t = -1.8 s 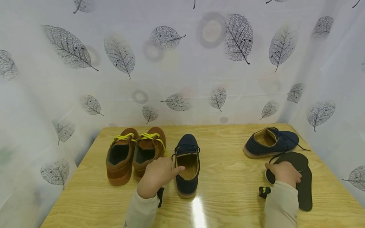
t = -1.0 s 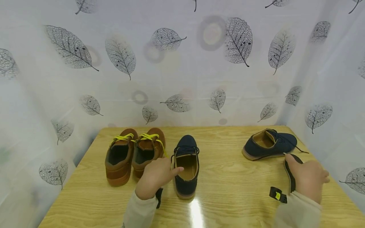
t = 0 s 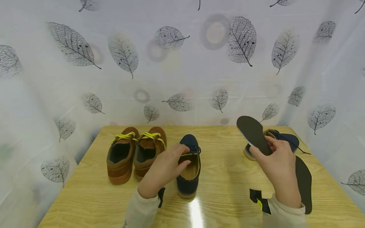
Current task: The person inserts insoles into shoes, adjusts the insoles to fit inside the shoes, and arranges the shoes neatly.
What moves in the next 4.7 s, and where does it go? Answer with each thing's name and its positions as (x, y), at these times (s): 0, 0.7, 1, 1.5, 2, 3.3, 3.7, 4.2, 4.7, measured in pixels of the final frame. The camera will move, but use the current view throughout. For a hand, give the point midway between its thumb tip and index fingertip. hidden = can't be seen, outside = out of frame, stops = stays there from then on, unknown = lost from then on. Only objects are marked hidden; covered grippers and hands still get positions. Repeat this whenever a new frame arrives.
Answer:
black insole: (259, 142) (216, 144) (207, 154) (204, 159) (206, 156) (197, 169) (196, 188) (195, 192) (192, 182)
left hand: (189, 158) (186, 145) (188, 150) (190, 156) (191, 152) (183, 154) stops
right hand: (260, 142) (223, 151) (214, 158) (209, 159) (201, 157) (197, 172) (195, 186) (194, 189) (190, 180)

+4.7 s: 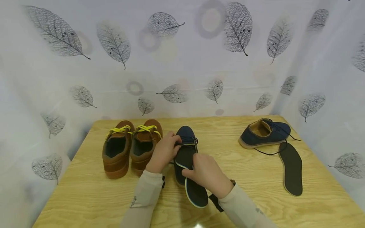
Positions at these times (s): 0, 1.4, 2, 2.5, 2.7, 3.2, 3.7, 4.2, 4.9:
black insole: (191, 174) (188, 159) (187, 157) (190, 159) (189, 158) (187, 153) (186, 151) stops
left hand: (181, 146) (182, 143) (182, 140) stops
right hand: (189, 172) (185, 155) (186, 174) (192, 174) (193, 169) (190, 163) (185, 159) (189, 165) (187, 161)

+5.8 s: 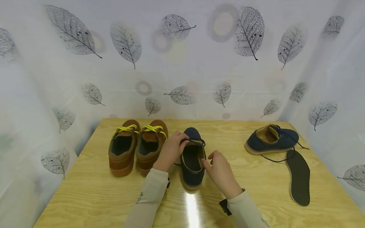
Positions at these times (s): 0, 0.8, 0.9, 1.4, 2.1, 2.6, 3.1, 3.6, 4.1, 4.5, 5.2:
left hand: (189, 142) (187, 139) (185, 138) (177, 150) (172, 156) (170, 150) (175, 137) (177, 138) (178, 138) (174, 139) (174, 147)
right hand: (204, 161) (201, 160) (202, 160) (195, 142) (186, 138) (188, 136) (193, 139) (198, 143) (197, 141) (188, 134) (177, 142)

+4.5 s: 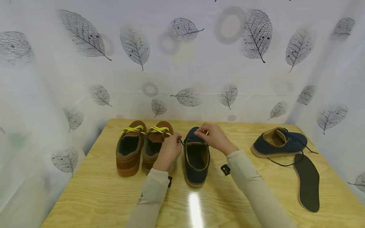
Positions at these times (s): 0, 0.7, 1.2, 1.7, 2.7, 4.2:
left hand: (181, 141) (180, 149) (180, 148) (180, 149) (181, 149) (178, 140)
right hand: (194, 136) (184, 143) (185, 140) (187, 138) (199, 136) (209, 136)

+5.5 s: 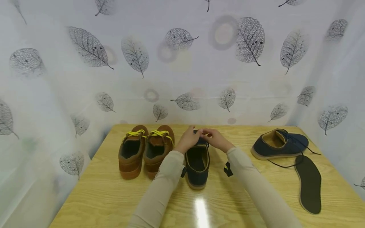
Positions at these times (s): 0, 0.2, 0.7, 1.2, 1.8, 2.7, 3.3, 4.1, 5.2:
navy blue lace-up shoe: (280, 144) (280, 144) (280, 144) (279, 145) (279, 144) (263, 144) (249, 149) (236, 159) (235, 165)
left hand: (198, 127) (198, 126) (200, 128) (188, 128) (183, 126) (185, 127) (187, 128) (196, 132) (221, 166)
right hand: (200, 133) (205, 132) (240, 132) (278, 144) (276, 148) (273, 146) (258, 150) (247, 158) (289, 167)

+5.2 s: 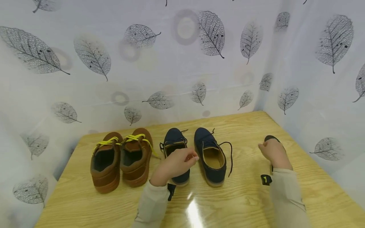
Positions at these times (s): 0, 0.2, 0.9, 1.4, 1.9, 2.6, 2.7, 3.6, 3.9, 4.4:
black insole: (276, 148) (276, 148) (275, 156) (271, 153) (245, 143) (214, 141) (213, 144) (213, 147) (227, 142) (236, 166)
left hand: (199, 160) (200, 161) (202, 162) (207, 164) (209, 167) (205, 144) (207, 147) (208, 148) (196, 136) (207, 154)
right hand: (259, 150) (276, 154) (277, 159) (275, 157) (249, 148) (227, 148) (225, 149) (219, 151) (229, 148) (237, 169)

